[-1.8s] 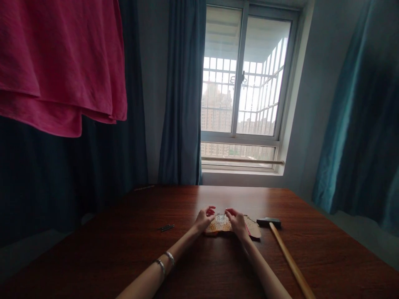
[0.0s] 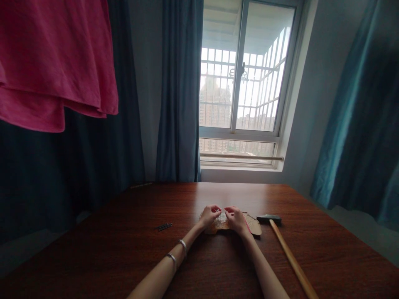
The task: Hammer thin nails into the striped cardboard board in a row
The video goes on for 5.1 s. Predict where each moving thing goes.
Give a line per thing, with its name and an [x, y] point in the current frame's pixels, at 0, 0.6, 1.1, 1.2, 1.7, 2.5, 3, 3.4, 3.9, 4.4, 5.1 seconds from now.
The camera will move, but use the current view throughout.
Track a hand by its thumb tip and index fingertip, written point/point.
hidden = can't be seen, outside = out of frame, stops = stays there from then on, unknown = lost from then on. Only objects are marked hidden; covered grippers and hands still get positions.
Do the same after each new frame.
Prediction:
wooden-handled hammer: [282, 242] [282, 242] [284, 242] [283, 241] [243, 222] [236, 221] [236, 224] [235, 221] [246, 222] [280, 233] [282, 238]
left hand: [221, 212]/[222, 212] [221, 213]/[221, 213] [221, 214]/[222, 214] [221, 214]/[222, 213] [221, 214]/[222, 214] [221, 215]/[222, 215] [220, 216]/[221, 216] [220, 216]/[221, 216] [218, 217]/[221, 212] [211, 212]/[216, 205] [212, 212]/[217, 206]
right hand: [225, 210]/[225, 208] [292, 266]/[298, 260] [298, 271]/[297, 272] [295, 267]/[294, 270] [255, 241]/[253, 244] [246, 242]/[241, 240] [246, 242]/[241, 239] [246, 243]/[240, 239] [256, 247]/[253, 237] [291, 257]/[290, 247] [297, 265]/[295, 256]

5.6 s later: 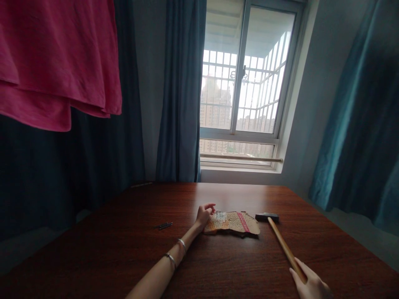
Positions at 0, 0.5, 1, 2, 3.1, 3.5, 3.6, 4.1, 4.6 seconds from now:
thin metal nail: hidden hidden hidden [163, 224] [222, 235] [222, 228] [225, 219] [223, 211] [222, 214]
left hand: [212, 211]/[216, 205] [200, 206]/[205, 203] [158, 224]/[160, 224] [160, 223]/[161, 224] [224, 239]/[225, 239] [223, 230]/[224, 230] [218, 221]/[218, 219] [217, 211]/[220, 199] [219, 213]/[220, 202]
right hand: [296, 269]/[296, 261] [297, 270]/[297, 262] [297, 272]/[296, 262] [296, 272]/[296, 262] [224, 235]/[222, 237] [224, 225]/[223, 226] [227, 218]/[225, 219] [224, 209]/[223, 206] [223, 211]/[222, 209]

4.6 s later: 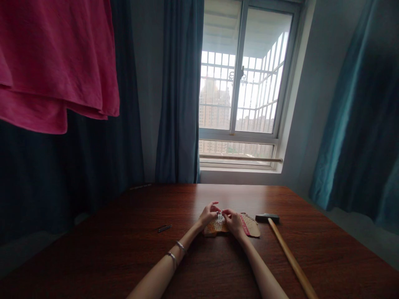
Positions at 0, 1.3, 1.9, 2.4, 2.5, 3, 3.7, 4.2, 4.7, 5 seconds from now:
wooden-handled hammer: [281, 241] [281, 241] [281, 241] [283, 239] [284, 237] [247, 225] [242, 220] [236, 225] stops
left hand: [219, 214]/[220, 203] [224, 215]/[223, 215] [223, 216]/[223, 215] [222, 216]/[223, 215] [222, 216]/[223, 216] stops
right hand: [222, 213]/[222, 210] [223, 216]/[223, 214] [296, 258]/[301, 253] [294, 260]/[298, 269] [293, 254]/[295, 264] [261, 242]/[256, 241] [252, 237]/[248, 238] [247, 241]/[241, 240] stops

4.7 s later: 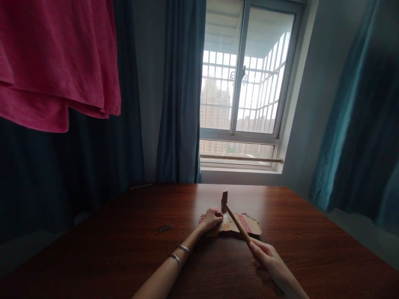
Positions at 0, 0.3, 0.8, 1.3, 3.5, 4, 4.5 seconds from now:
wooden-handled hammer: [239, 226] [239, 226] [240, 225] [241, 227] hidden [301, 254] [301, 254]
left hand: [222, 218]/[223, 219] [222, 218]/[223, 219] [222, 218]/[223, 219] [222, 217]/[223, 218] [223, 217]/[223, 213] [224, 217]/[224, 212] [226, 217]/[224, 209]

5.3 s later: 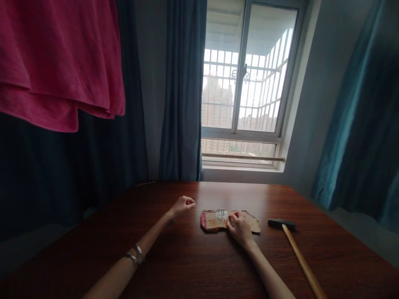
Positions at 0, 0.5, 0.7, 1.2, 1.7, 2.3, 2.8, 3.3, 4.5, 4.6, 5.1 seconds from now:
thin metal nail: hidden hidden hidden [163, 222] [177, 203] [216, 221] [229, 207] [226, 211] stops
left hand: [195, 204]/[196, 206] [160, 223]/[162, 223] [160, 223]/[163, 223] [158, 225]/[161, 224] [173, 210]/[173, 211] [217, 226]/[215, 226] [216, 215]/[215, 205] [222, 213]/[223, 199] [227, 210]/[226, 210] stops
right hand: [229, 222]/[229, 219] [230, 221]/[229, 219] [230, 221]/[229, 219] [230, 221]/[229, 219] [231, 219]/[228, 217] [218, 223]/[216, 223] [230, 205]/[229, 204] [226, 210]/[225, 207] [225, 212]/[225, 210] [225, 212]/[225, 210] [237, 206]/[235, 205]

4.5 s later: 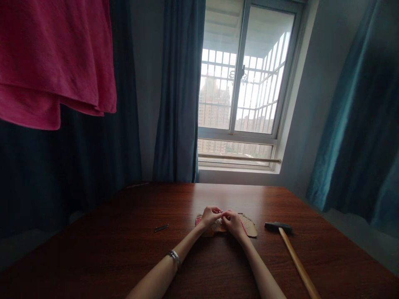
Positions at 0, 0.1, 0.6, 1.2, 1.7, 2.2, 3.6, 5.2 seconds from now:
wooden-handled hammer: [291, 250] [291, 250] [291, 250] [291, 250] [291, 251] hidden [235, 223] hidden
right hand: [222, 216]/[222, 214] [222, 216]/[222, 214] [233, 210]/[232, 208] [289, 252]/[294, 245] [294, 270]/[300, 273] unknown

